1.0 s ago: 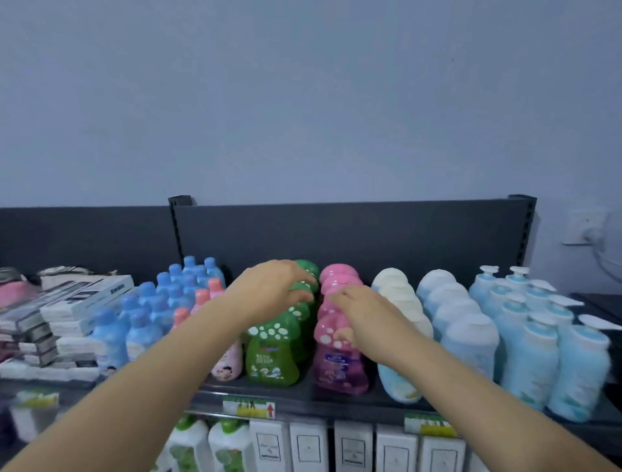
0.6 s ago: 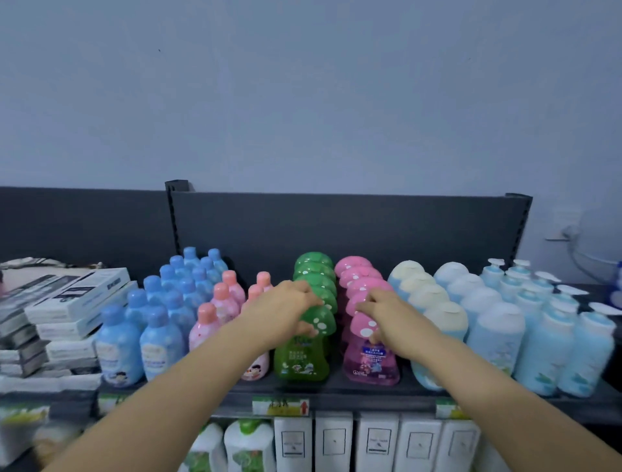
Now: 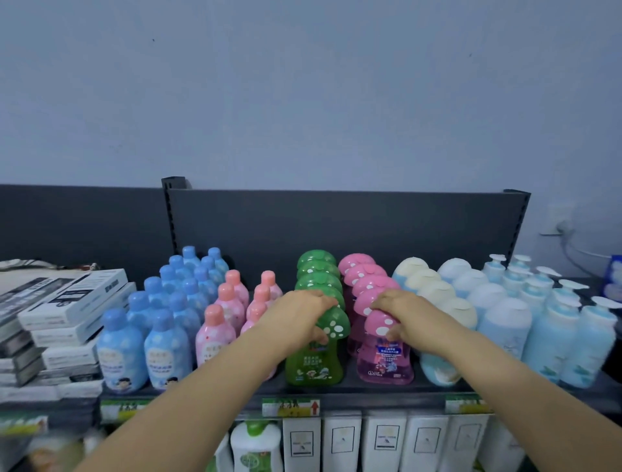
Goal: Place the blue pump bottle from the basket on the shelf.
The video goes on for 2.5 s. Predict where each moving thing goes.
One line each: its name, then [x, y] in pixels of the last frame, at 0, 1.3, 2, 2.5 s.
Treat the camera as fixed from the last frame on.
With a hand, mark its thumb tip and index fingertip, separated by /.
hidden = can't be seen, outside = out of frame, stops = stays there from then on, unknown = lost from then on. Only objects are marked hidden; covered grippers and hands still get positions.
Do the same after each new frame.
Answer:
pink mushroom-cap bottle: [384, 350] [355, 340] stops
small pink baby lotion bottle: [256, 326] [260, 349] stops
left hand: [324, 336]/[334, 298] [211, 321]/[219, 307] [222, 279]/[220, 281] [225, 287]/[222, 295]
right hand: [384, 332]/[366, 300] [267, 315]/[253, 316] [252, 288]/[243, 284] [263, 296]/[252, 304]

